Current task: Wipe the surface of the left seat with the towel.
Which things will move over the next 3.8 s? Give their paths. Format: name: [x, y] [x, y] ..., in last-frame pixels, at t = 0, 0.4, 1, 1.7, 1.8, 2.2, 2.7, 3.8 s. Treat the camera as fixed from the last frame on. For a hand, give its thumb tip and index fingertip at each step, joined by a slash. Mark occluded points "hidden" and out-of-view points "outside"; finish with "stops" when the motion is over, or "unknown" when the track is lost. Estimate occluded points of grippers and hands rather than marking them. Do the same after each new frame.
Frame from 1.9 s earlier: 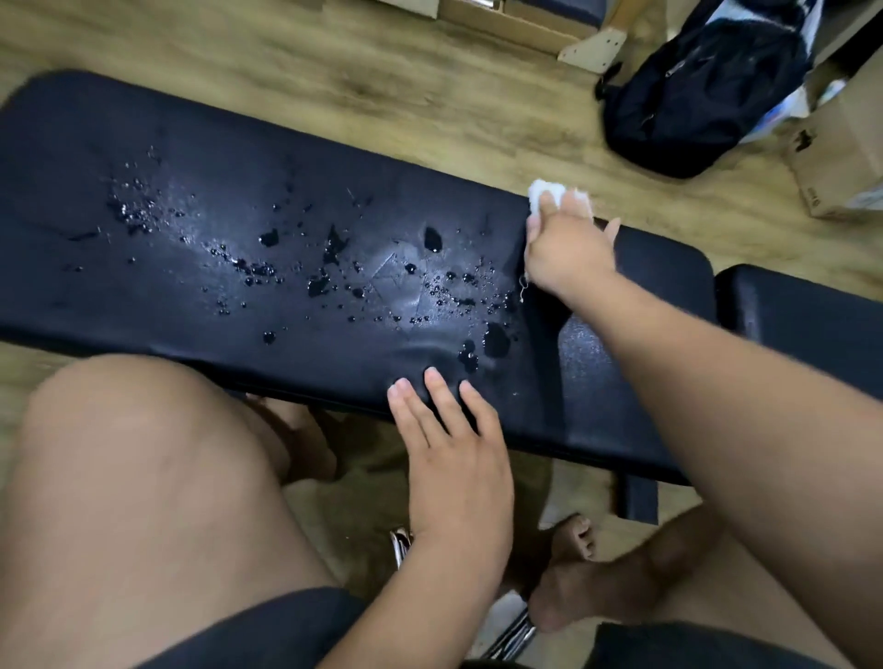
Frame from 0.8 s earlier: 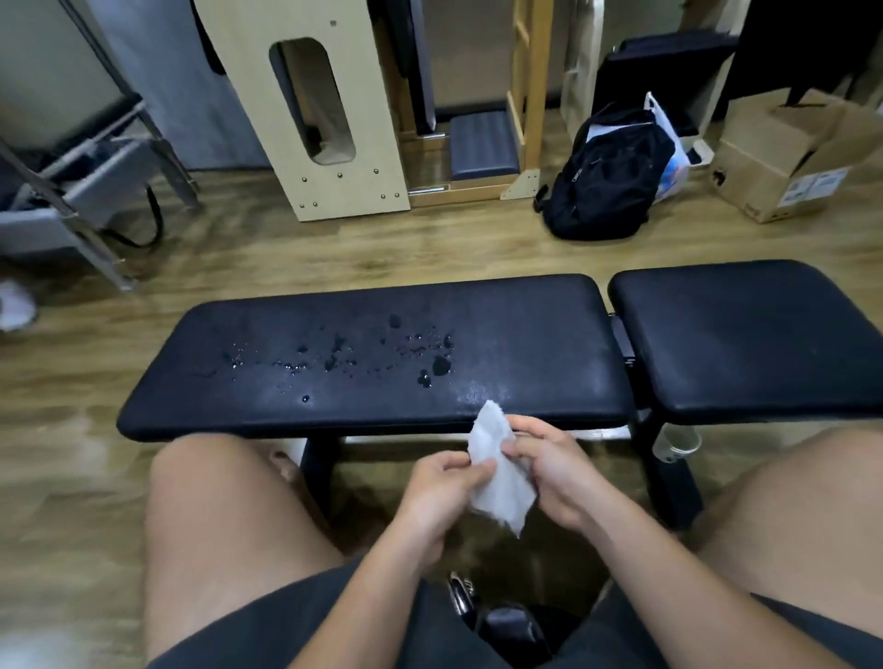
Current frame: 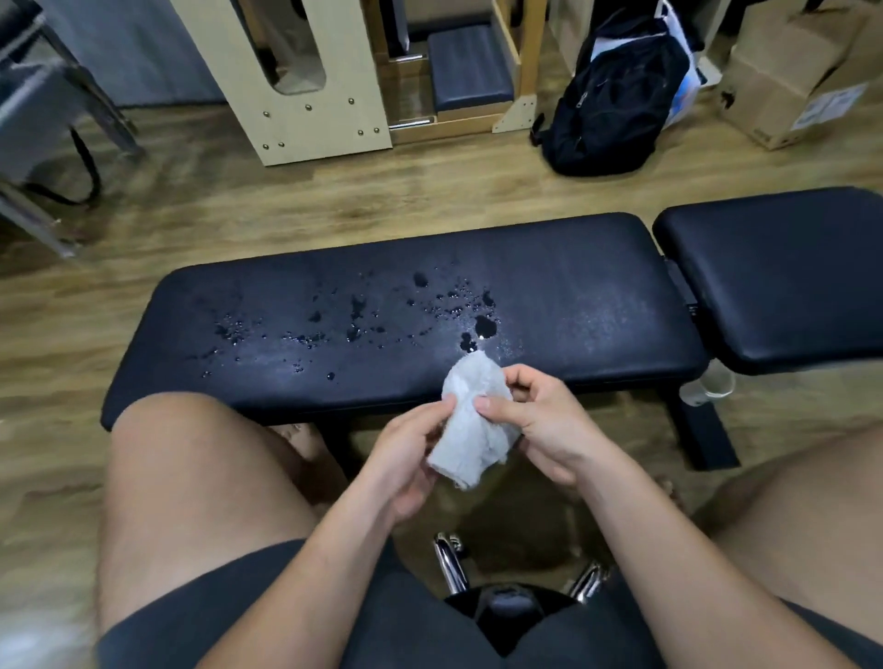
small white towel: [470, 419] [453, 409] [510, 393] [464, 411] [463, 405] [486, 417] [477, 411] [536, 333]
left hand: [459, 405]/[471, 409] [419, 381]/[415, 389] [423, 380]/[423, 366] [434, 376]/[456, 376] [433, 362]/[456, 374] [464, 399]/[451, 382] [468, 417]/[457, 382] [500, 423]/[493, 402]
right hand: [475, 410]/[485, 393] [499, 400]/[512, 392] [584, 336]/[593, 343] [511, 369]/[502, 393] [492, 384]/[469, 422] [504, 366]/[490, 368] [488, 445]/[483, 395] [542, 310]/[544, 285]

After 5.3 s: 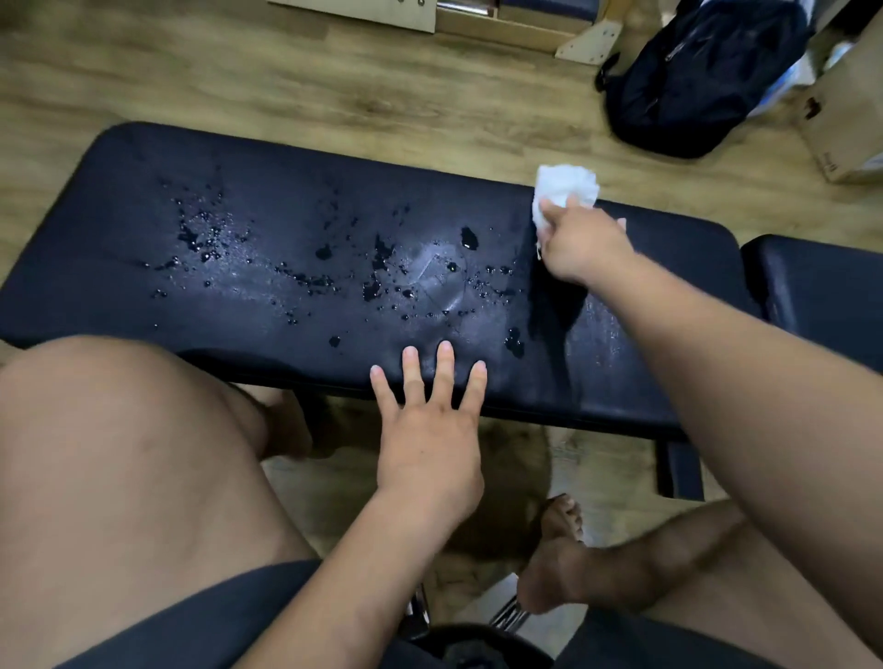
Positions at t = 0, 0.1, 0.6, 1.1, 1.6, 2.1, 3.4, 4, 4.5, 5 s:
small white towel: [564, 192] [564, 191] [542, 317] [536, 238] [515, 216] [489, 344] [457, 180] [456, 281] [482, 269] [762, 362]
left hand: [457, 440]/[479, 349] [457, 443]/[478, 350] [463, 440]/[479, 349] [460, 432]/[477, 345] [453, 427]/[453, 343] [446, 426]/[446, 355] [407, 440]/[402, 351] [414, 446]/[405, 357] [431, 428]/[417, 346] [435, 439]/[435, 345]
right hand: [549, 236]/[549, 212] [544, 238]/[546, 219] [519, 372]/[523, 329] [517, 305]/[518, 288] [499, 259]/[502, 240] [462, 403]/[468, 361] [436, 231]/[448, 214] [444, 332]/[448, 293] [467, 327]/[468, 285] [744, 409]/[735, 382]

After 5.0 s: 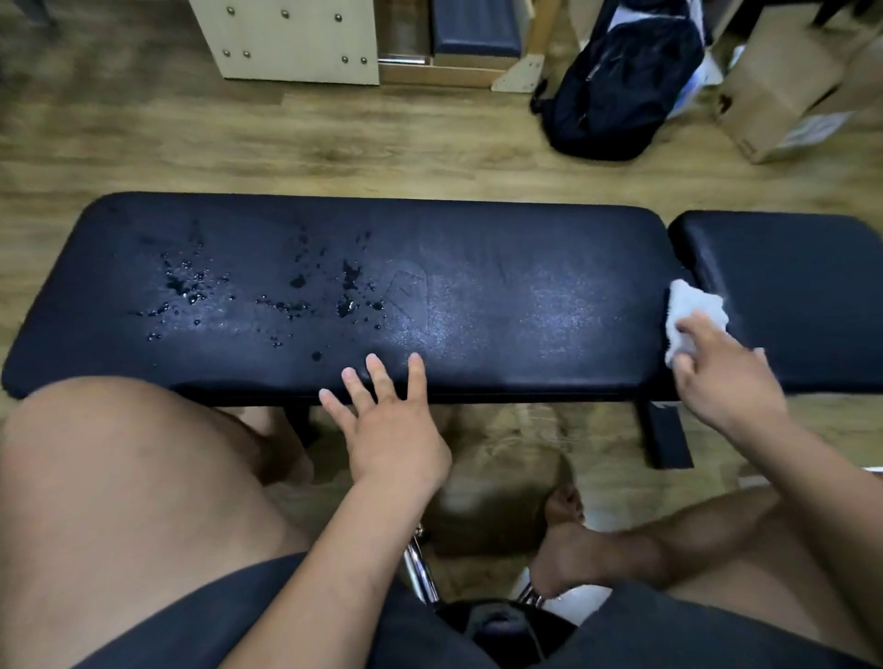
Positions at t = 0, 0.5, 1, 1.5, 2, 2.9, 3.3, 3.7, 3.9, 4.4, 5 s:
small white towel: [693, 314] [438, 313] [675, 305] [448, 255] [576, 195] [527, 359] [718, 365] [559, 402] [589, 408] [509, 404] [294, 360]
left hand: [420, 427]/[408, 343] [418, 422]/[407, 344] [421, 424]/[409, 343] [469, 404]/[413, 345] [457, 419]/[416, 345] [424, 440]/[413, 367] [436, 439]/[415, 371] [446, 433]/[426, 363] [438, 438]/[422, 367] [413, 439]/[410, 407] [260, 452]/[264, 460]
right hand: [685, 357]/[676, 337] [437, 375]/[425, 330] [631, 334]/[631, 342] [437, 299]/[426, 254] [571, 238]/[555, 224] [482, 391]/[498, 364] [682, 397]/[690, 368] [545, 406]/[570, 392] [601, 403]/[628, 393] [498, 405]/[527, 397] [311, 378]/[312, 332]

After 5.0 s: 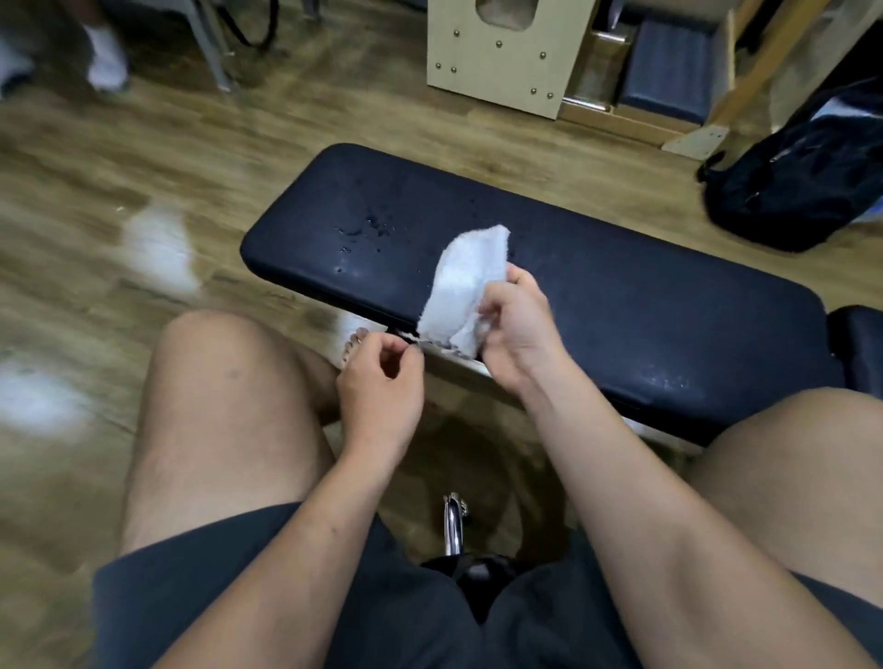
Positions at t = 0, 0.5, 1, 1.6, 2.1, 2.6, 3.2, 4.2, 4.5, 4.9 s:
small white towel: [462, 290] [541, 294] [550, 315] [559, 199] [554, 258] [507, 294] [543, 202] [534, 197] [531, 198] [485, 295]
left hand: [414, 348]/[413, 356] [421, 363]/[422, 369] [445, 362]/[440, 341] [449, 336]/[445, 271] [398, 350]/[430, 300] [377, 324]/[405, 283] [371, 326]/[407, 275] [400, 313]/[438, 277] [402, 317]/[436, 279] [395, 332]/[430, 284]
right hand: [473, 306]/[481, 275] [550, 277]/[567, 271] [552, 320]/[562, 292] [541, 222]/[550, 216] [520, 288]/[536, 269] [474, 321]/[496, 299] [533, 233]/[534, 213] [526, 241]/[522, 207] [517, 248]/[519, 215] [453, 342]/[468, 314]

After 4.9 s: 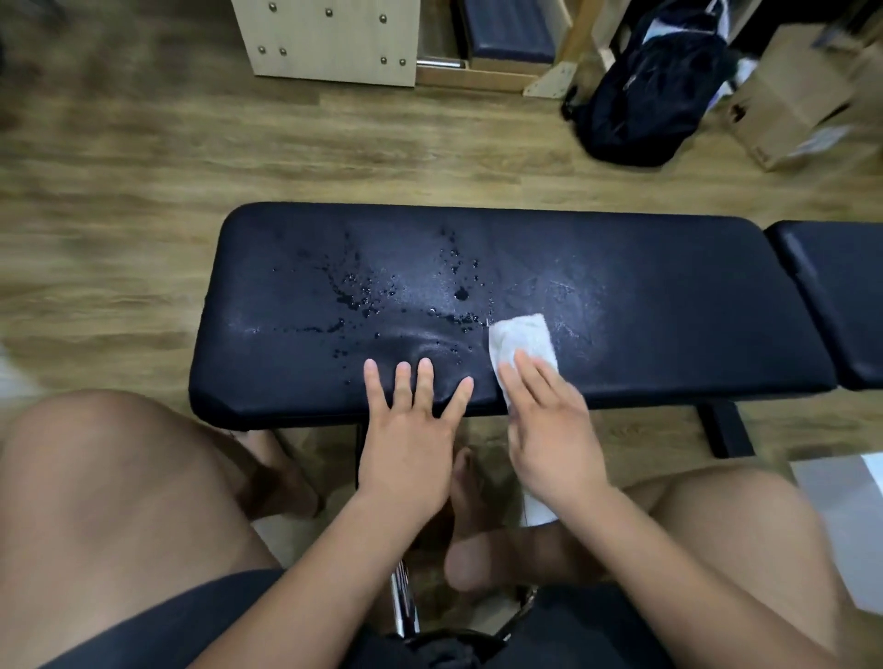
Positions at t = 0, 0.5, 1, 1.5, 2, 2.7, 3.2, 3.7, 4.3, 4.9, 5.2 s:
small white towel: [521, 346] [652, 333] [572, 344] [581, 356] [383, 360] [412, 351] [346, 321] [496, 318] [246, 342] [539, 353] [387, 389]
left hand: [454, 432]/[471, 363] [434, 439]/[467, 367] [438, 446]/[466, 370] [431, 448]/[447, 372] [331, 446]/[310, 366] [299, 462]/[263, 379] [299, 463]/[268, 378] [297, 462]/[272, 379] [300, 462]/[266, 384] [292, 443]/[272, 379] [299, 442]/[277, 381]
right hand: [517, 413]/[505, 369] [634, 367]/[629, 352] [598, 389]/[592, 368] [578, 395]/[568, 370] [382, 408]/[364, 380] [432, 390]/[419, 365] [331, 369]/[333, 347] [518, 361]/[499, 339] [281, 379]/[260, 351] [518, 388]/[522, 378] [382, 420]/[386, 401]

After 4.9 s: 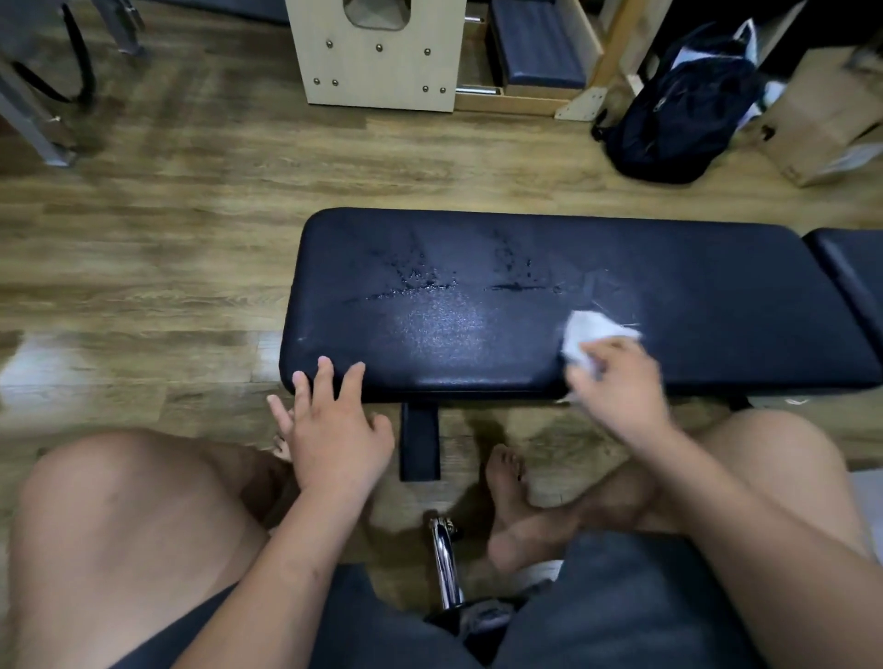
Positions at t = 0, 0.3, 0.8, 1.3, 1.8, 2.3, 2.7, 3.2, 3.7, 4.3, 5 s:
small white towel: [595, 341] [456, 369] [488, 374] [366, 346] [492, 371] [719, 366] [518, 364] [293, 346] [285, 279] [352, 209] [346, 202]
left hand: [371, 414]/[353, 358] [376, 414]/[357, 360] [379, 416]/[357, 359] [363, 426]/[336, 360] [371, 429]/[335, 361] [423, 420]/[424, 350] [375, 438]/[361, 368] [305, 421]/[279, 387] [359, 376]/[350, 348] [373, 380]/[332, 330] [390, 390]/[338, 337]
right hand: [576, 371]/[576, 365] [452, 395]/[454, 381] [500, 395]/[498, 363] [387, 397]/[370, 351] [519, 406]/[505, 355] [723, 404]/[718, 351] [525, 413]/[499, 367] [295, 396]/[285, 336] [270, 298]/[305, 295] [340, 201]/[375, 215] [345, 198]/[360, 219]

